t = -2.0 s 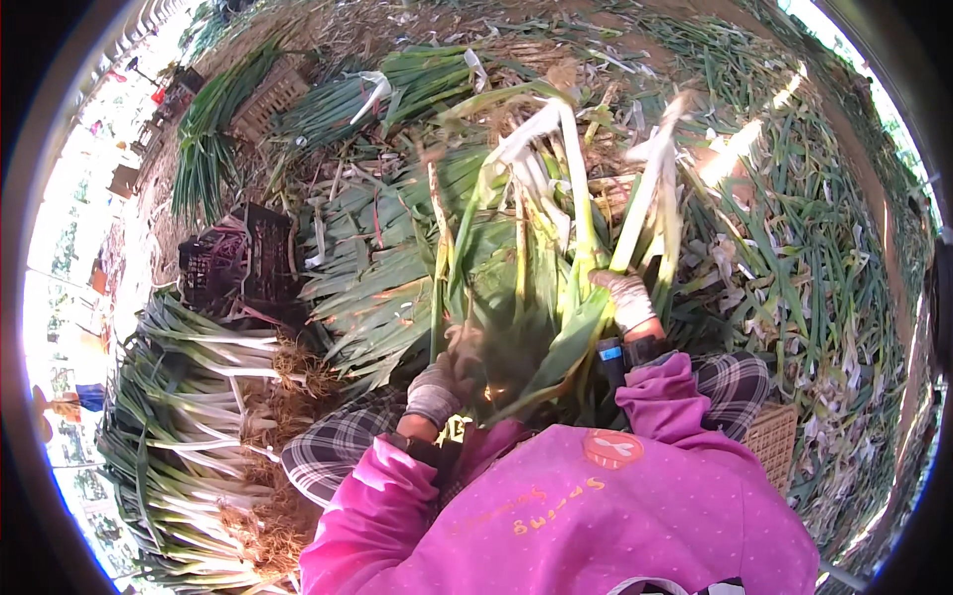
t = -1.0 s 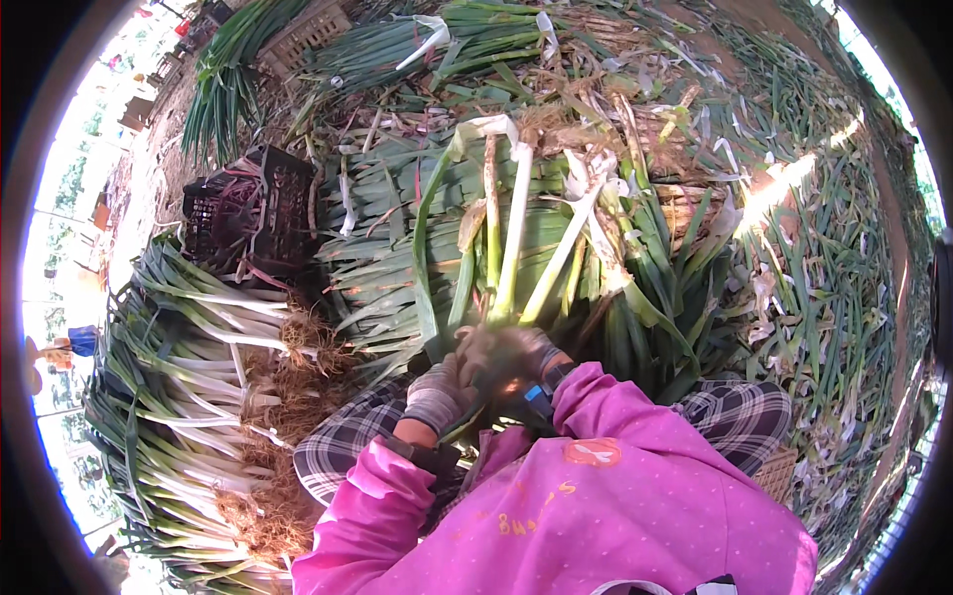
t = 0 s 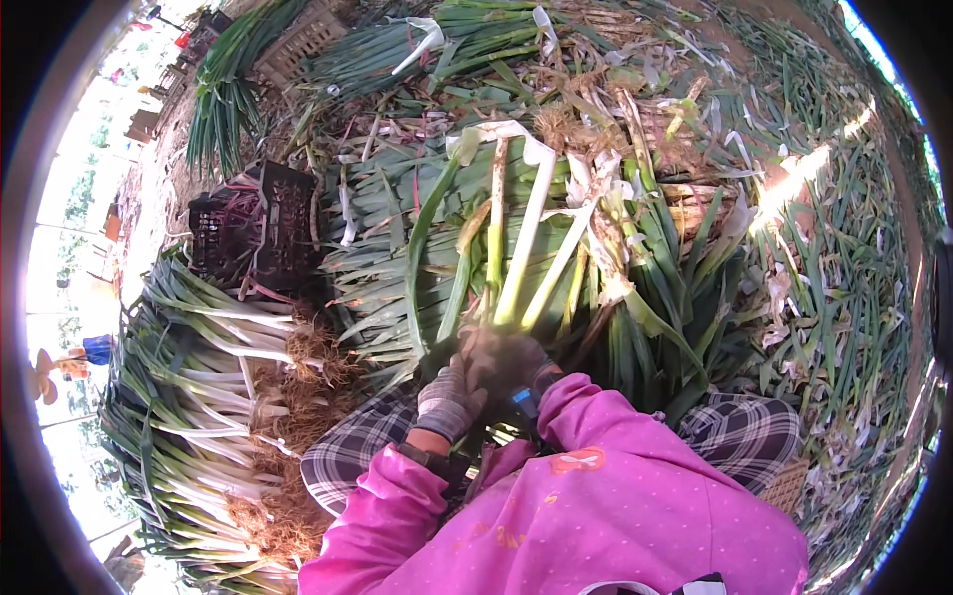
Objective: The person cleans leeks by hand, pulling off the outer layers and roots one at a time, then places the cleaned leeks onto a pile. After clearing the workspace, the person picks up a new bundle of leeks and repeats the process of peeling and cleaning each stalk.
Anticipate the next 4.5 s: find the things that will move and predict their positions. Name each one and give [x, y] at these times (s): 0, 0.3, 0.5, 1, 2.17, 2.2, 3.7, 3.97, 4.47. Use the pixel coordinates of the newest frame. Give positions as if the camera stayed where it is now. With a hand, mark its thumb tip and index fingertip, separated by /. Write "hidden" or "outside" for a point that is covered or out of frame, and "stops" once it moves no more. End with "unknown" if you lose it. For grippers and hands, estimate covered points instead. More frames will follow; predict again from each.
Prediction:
bunch of leeks: [517, 309] [549, 308] [563, 316] [576, 329] [600, 325] [603, 326] [629, 337] [622, 328] [647, 345]
left hand: [484, 390]/[456, 356] [507, 376]/[482, 346] [518, 326]/[492, 301] [517, 224]/[515, 208] [570, 320]/[563, 282] [575, 319]/[569, 280] [620, 271]/[622, 253] [577, 276]/[568, 253] [627, 254]/[614, 250]
right hand: [491, 359]/[492, 354] [529, 343]/[521, 342] [556, 341]/[541, 343] [577, 364]/[570, 362] [599, 369]/[591, 362] [598, 369]/[591, 361] [620, 380]/[615, 368] [617, 378]/[611, 366] [629, 399]/[634, 374]

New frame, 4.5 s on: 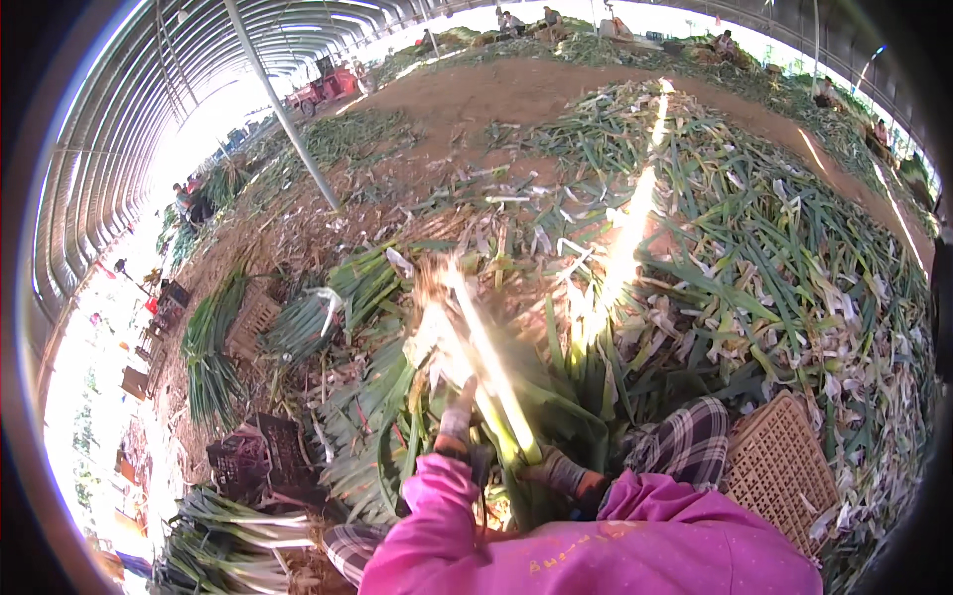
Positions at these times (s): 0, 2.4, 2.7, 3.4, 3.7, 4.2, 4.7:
bunch of leeks: [514, 434] [514, 411] [583, 409] [556, 361] [521, 412] [473, 426] [477, 439]
left hand: [465, 391]/[465, 394] [531, 452]/[537, 425] [593, 437]/[590, 400] [569, 389]/[548, 349] [516, 393]/[510, 344] [395, 353]/[440, 349] [389, 366]/[402, 365]
right hand: [509, 473]/[506, 457] [753, 191]/[770, 160] [669, 259]/[684, 251] [552, 351]/[548, 333] [517, 344]/[511, 331] [500, 418]/[484, 397] [508, 437]/[498, 436]

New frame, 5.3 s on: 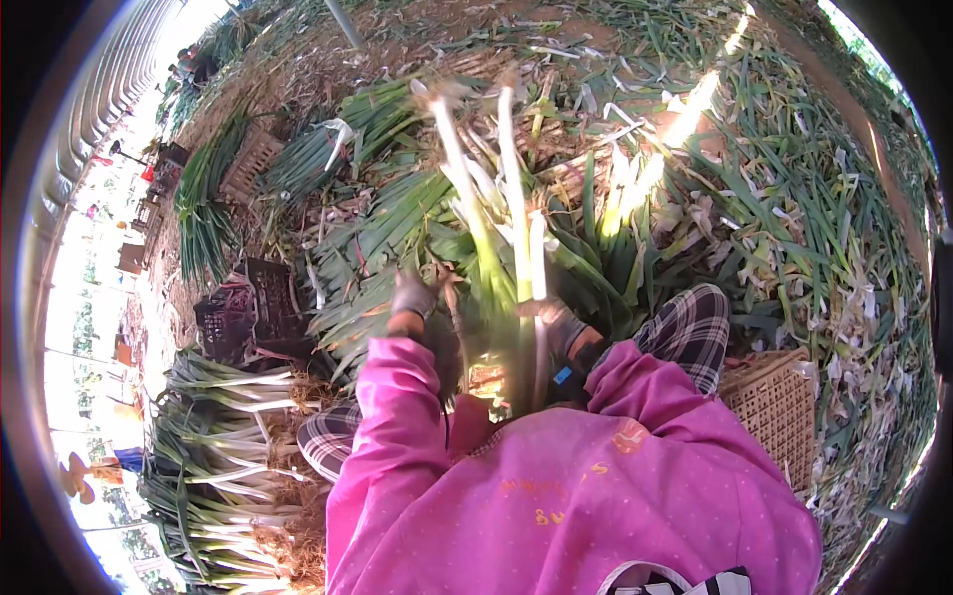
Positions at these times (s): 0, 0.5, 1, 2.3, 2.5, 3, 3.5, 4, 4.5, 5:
bunch of leeks: [511, 290] [546, 294] [550, 300] [543, 293] [545, 296] [549, 294] [537, 292] [529, 254] [494, 268] [202, 242]
small knife: [453, 309] [456, 274] [514, 319] [512, 277] [510, 220] [507, 222] hidden hidden hidden hidden
single peeled leek: hidden hidden hidden hidden hidden hidden hidden hidden [584, 251] [557, 235]
left hand: [458, 259]/[447, 248] [470, 301]/[445, 283] [510, 375]/[493, 337] [509, 324]/[496, 294] [502, 261]/[499, 236] [506, 255]/[507, 231] [494, 281]/[482, 272] [534, 241]/[526, 214] [523, 177]/[502, 138] unknown
right hand: [534, 302]/[531, 302] [550, 302]/[548, 306] [549, 299]/[550, 303] [545, 303]/[543, 306] [545, 309]/[545, 309] [553, 308]/[553, 312] [548, 313]/[542, 313] [526, 348]/[521, 337] [552, 213]/[554, 196] [433, 98]/[417, 72]

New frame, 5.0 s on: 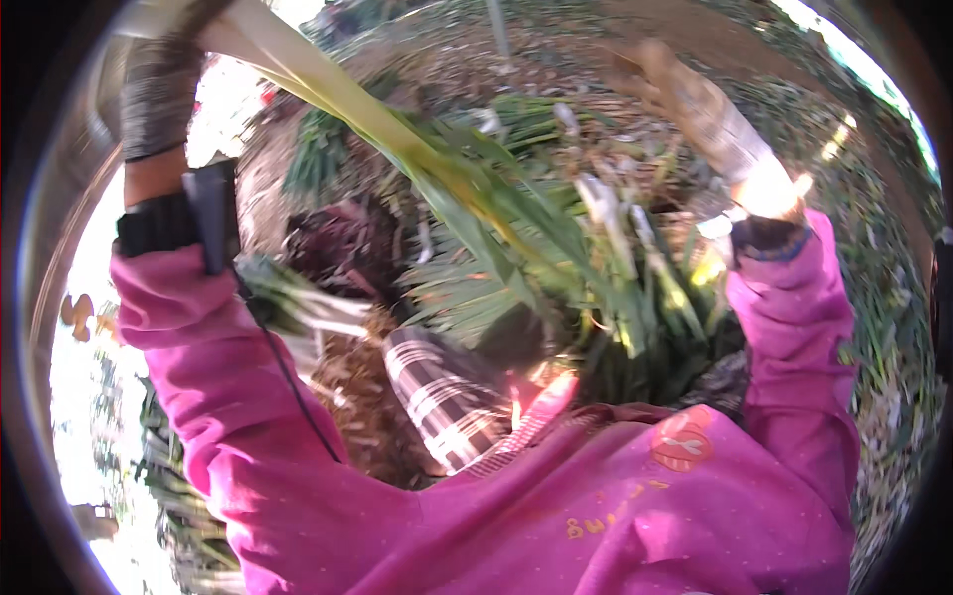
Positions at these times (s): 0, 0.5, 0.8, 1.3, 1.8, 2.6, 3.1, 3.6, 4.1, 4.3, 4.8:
bunch of leeks: [380, 126] [267, 295] hidden hidden hidden hidden hidden hidden hidden hidden hidden
small knife: hidden [548, 312] [548, 312] [537, 301] [609, 297] [607, 247] [610, 239] [584, 196] [602, 263] [599, 249] [597, 220]
single peeled leek: [668, 236] [645, 235] [643, 226] [595, 237] [540, 223] stops
bunch of leeks: hidden hidden [620, 266] [620, 266] [623, 282] [618, 300] [616, 302] [611, 273] [620, 281] [620, 285] [631, 281]
left hand: [183, 49]/[185, 26] [245, 297]/[248, 273] [468, 293]/[463, 271] [542, 347]/[514, 330] [593, 361]/[578, 330] [597, 303]/[584, 282] [599, 290]/[587, 274] [595, 227]/[585, 218] [595, 314]/[580, 292] [598, 300]/[584, 278] [591, 258]/[574, 240]
right hand: [642, 94]/[621, 76] [674, 247]/[674, 235] [641, 265]/[644, 260] [607, 301]/[618, 288] [620, 296]/[632, 293] [628, 310]/[628, 310] [637, 311]/[633, 319] [632, 314]/[645, 309] [614, 318]/[623, 312] [616, 324]/[619, 325] [626, 329]/[626, 333]

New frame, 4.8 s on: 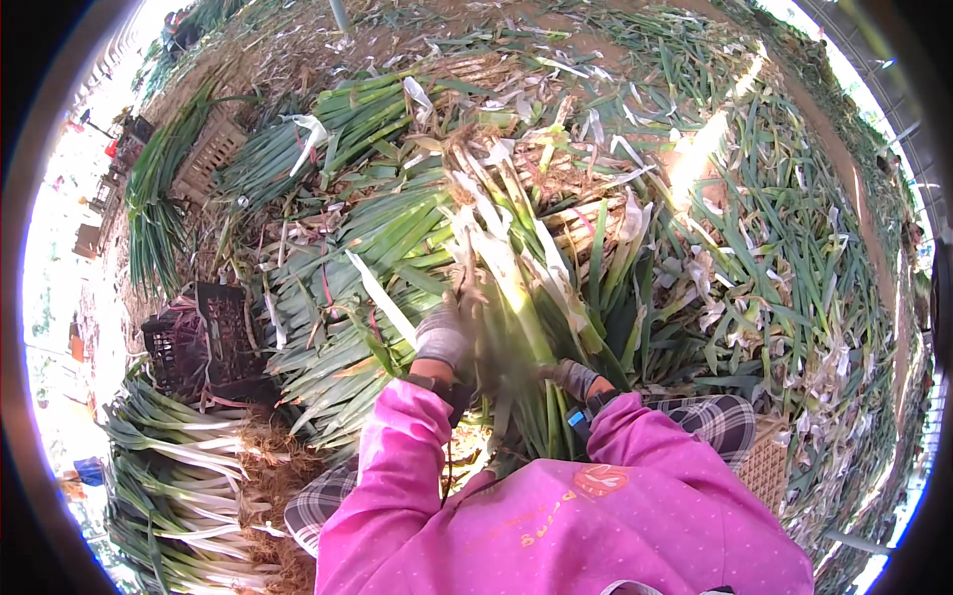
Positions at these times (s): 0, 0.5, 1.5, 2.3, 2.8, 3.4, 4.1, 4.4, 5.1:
small knife: [469, 280] [472, 281] [430, 357] [466, 386] [463, 351] [460, 315] [456, 335] hidden hidden
bunch of leeks: [529, 327] [528, 325] [714, 282] [506, 359] [488, 347] [509, 371] [518, 375] [525, 376] [528, 365]
left hand: [472, 315]/[444, 290] [484, 310]/[461, 292] [452, 402]/[417, 376] [458, 446]/[442, 417] [464, 397]/[439, 372] [464, 338]/[443, 328] [467, 386]/[450, 366] [452, 389]/[425, 364] [518, 324]/[504, 278]
right hand: [534, 376]/[534, 373] [540, 373]/[537, 371] [698, 251]/[695, 242] [488, 364]/[493, 354] [476, 356]/[492, 349] [494, 385]/[502, 382] [498, 399]/[502, 392] [508, 394]/[506, 384] [519, 405]/[544, 339]

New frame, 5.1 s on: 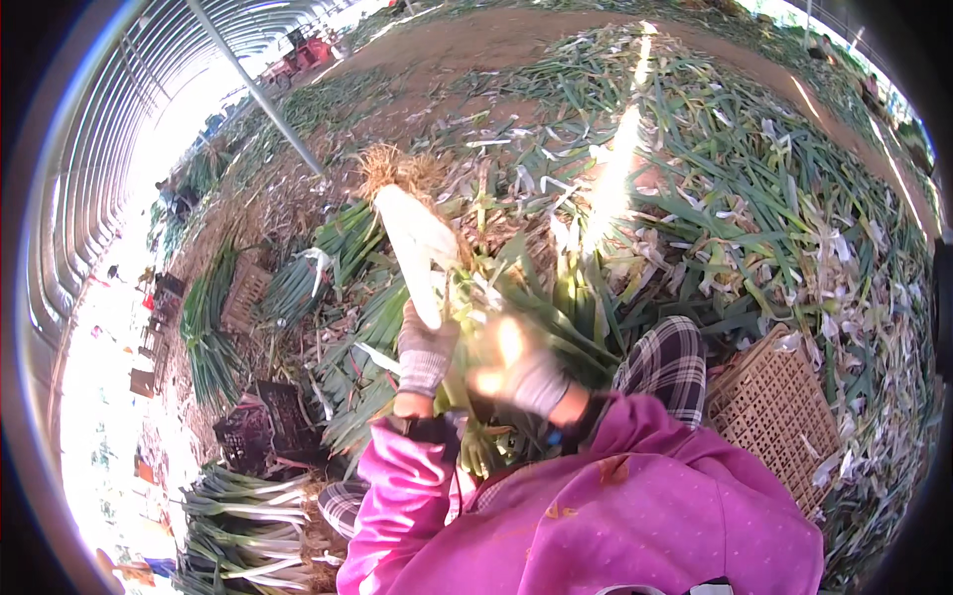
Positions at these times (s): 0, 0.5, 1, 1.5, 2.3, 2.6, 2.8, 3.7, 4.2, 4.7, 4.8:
bunch of leeks: [444, 320] [488, 328] [421, 308] [187, 399] hidden hidden hidden hidden hidden hidden hidden
bunch of leeks: hidden hidden hidden hidden [314, 289] [596, 218] [648, 181] [482, 241] [411, 283] [396, 316] [389, 324]
left hand: [441, 303]/[431, 282] [485, 328]/[492, 316] [442, 302]/[435, 292] [79, 348]/[83, 316] [189, 259]/[182, 245] [353, 94]/[338, 75] [434, 66]/[416, 43] [490, 254]/[511, 228] [401, 305]/[415, 283] [388, 328]/[409, 299] [374, 331]/[396, 302]
right hand: [477, 371]/[480, 319] [551, 264]/[555, 241] [811, 144]/[826, 138] [503, 289]/[504, 267] [364, 320]/[360, 280] [442, 242]/[440, 222] [522, 254]/[524, 252] [710, 187]/[726, 149] [731, 216]/[738, 200] [524, 278]/[535, 276] [557, 257]/[570, 253]

